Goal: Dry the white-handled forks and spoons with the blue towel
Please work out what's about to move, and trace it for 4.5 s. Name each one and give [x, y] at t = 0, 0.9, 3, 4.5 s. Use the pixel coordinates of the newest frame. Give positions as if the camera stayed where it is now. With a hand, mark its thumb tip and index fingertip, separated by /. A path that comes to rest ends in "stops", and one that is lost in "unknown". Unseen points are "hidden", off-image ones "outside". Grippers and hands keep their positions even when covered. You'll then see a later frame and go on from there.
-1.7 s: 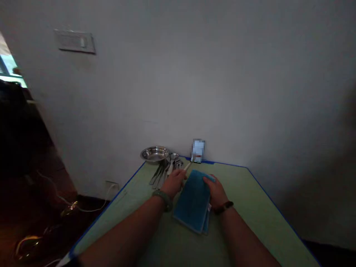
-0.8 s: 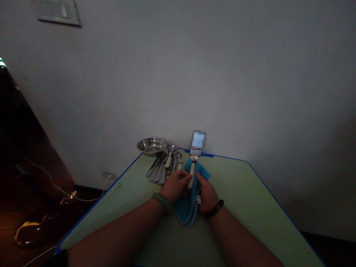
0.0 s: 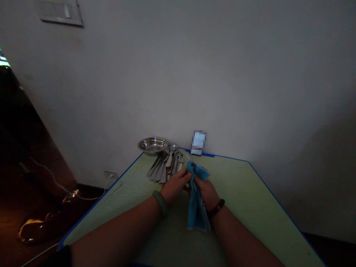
blue towel: [197, 197] [191, 200] [198, 179] [204, 179]
white-handled fork: [189, 168] [189, 174] [194, 188] [197, 186]
left hand: [192, 173]/[196, 169] [193, 176]/[193, 172] [199, 187]/[203, 183] [200, 186]/[202, 191]
right hand: [195, 175]/[190, 171] [194, 177]/[192, 168] [212, 169]/[198, 173] [209, 169]/[205, 170]

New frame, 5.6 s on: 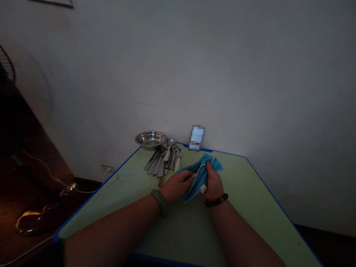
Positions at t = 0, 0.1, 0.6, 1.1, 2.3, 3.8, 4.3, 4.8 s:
blue towel: [201, 174] [200, 173] [199, 175] [199, 175] [200, 176] [202, 173] [200, 171] [194, 177]
white-handled fork: [194, 177] [194, 177] [192, 178] [193, 175] [192, 172] [194, 175] [190, 167] [189, 164]
left hand: [197, 177]/[198, 181] [197, 176]/[197, 180] [196, 177]/[197, 179] [195, 177]/[197, 178] [198, 179]/[194, 176] [198, 178]/[196, 187] [191, 169]/[193, 166] [190, 167]/[194, 165]
right hand: [207, 163]/[201, 164] [205, 163]/[201, 164] [202, 164]/[199, 164] [202, 165]/[199, 165] [204, 164]/[198, 167] [208, 163]/[204, 171] [203, 166]/[209, 156] [194, 173]/[192, 162]

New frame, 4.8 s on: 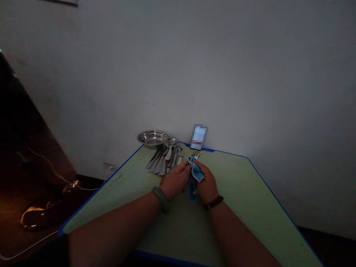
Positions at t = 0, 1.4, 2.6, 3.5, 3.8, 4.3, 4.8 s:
white-handled fork: [191, 163] [193, 170] [197, 169] [196, 169] stops
left hand: [192, 166]/[196, 165] [196, 177]/[196, 164] [197, 174]/[193, 184] [195, 171]/[194, 177] [195, 173]/[194, 172] [194, 172]/[191, 177] [193, 172]/[191, 179]
right hand: [195, 172]/[194, 162] [203, 166]/[195, 163] [207, 165]/[201, 165] [206, 165]/[200, 166] [205, 165]/[199, 162] [209, 164]/[201, 164] [213, 163]/[204, 160]

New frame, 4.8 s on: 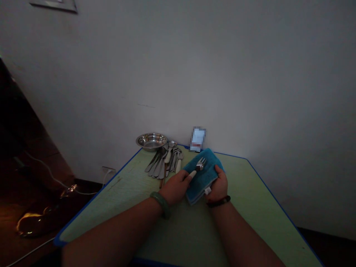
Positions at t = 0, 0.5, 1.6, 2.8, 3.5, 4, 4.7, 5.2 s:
blue towel: [202, 177] [200, 177] [203, 178] [199, 184] [204, 178] [206, 176] [203, 178] [209, 174]
right hand: [213, 166]/[204, 163] [210, 164]/[199, 164] [214, 164]/[205, 162] [204, 168]/[199, 174] [211, 165]/[204, 168] [215, 164]/[206, 164] [209, 166]/[204, 168] [219, 164]/[212, 162]

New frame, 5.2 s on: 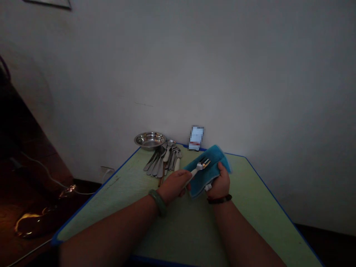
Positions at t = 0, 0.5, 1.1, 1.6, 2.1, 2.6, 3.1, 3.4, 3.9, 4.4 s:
blue towel: [206, 172] [198, 168] [198, 167] [207, 167] [203, 170] [198, 176] [194, 177] [193, 179] [198, 177] [195, 178]
white-handled fork: [195, 171] [188, 166] [191, 169] [195, 169] [196, 171] [196, 168] [195, 165] stops
left hand: [192, 173]/[193, 180] [190, 167]/[192, 171] [194, 174]/[196, 174] [194, 174]/[197, 173] [195, 175]/[195, 177] [193, 171]/[191, 179] [193, 169]/[188, 178] [194, 171]/[190, 178] [195, 176]/[194, 176] [191, 171]/[191, 175]
right hand: [217, 162]/[209, 160] [196, 171]/[199, 157] [199, 173]/[199, 157] [211, 164]/[208, 158] [210, 164]/[203, 163] [205, 165]/[197, 167] [198, 168]/[194, 166] [197, 168]/[195, 166] [202, 166]/[201, 167] [198, 167]/[198, 166]

